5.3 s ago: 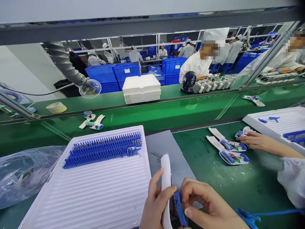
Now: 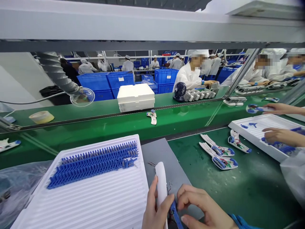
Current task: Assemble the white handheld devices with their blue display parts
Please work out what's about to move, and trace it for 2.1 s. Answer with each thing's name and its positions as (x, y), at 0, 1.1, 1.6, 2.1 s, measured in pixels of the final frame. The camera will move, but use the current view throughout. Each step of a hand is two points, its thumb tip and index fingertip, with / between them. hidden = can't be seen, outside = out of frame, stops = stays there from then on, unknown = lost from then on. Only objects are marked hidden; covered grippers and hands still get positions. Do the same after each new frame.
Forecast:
blue display part: (176, 216) (183, 221) (180, 221) (174, 222)
right hand: (184, 212)/(183, 216) (197, 223)/outside (185, 218)/(193, 227) (181, 220)/outside

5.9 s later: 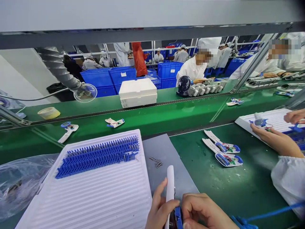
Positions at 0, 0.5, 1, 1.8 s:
blue display part: hidden (182, 215) (176, 214) (173, 220)

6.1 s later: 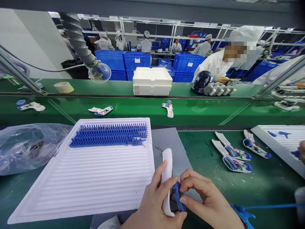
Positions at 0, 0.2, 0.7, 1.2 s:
left hand: (174, 209)/(176, 179) (175, 209)/(176, 178) (176, 211)/(178, 180) (172, 200)/(180, 180)
right hand: (180, 194)/(183, 198) (181, 193)/(183, 200) (186, 194)/(188, 202) (192, 199)/(186, 203)

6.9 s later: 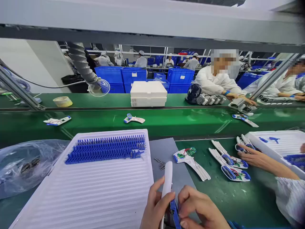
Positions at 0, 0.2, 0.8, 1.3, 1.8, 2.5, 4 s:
white handheld device shell: (167, 193) (169, 197) (169, 197) (166, 196) (173, 203) (166, 198) (170, 199)
blue display part: (175, 215) (177, 218) (178, 218) (179, 215) (179, 221) (180, 220) (184, 215)
left hand: (173, 211)/(171, 186) outside/(177, 199) (180, 228)/(179, 198) outside/(177, 193) (173, 206)/(176, 191) outside/(177, 197) (176, 214)/(160, 176)
right hand: (182, 223)/(183, 224) (183, 223)/(185, 225) (183, 220)/(185, 221) (186, 219)/(189, 224) (187, 214)/(190, 225) (186, 215)/(180, 209) (195, 215)/(191, 210)

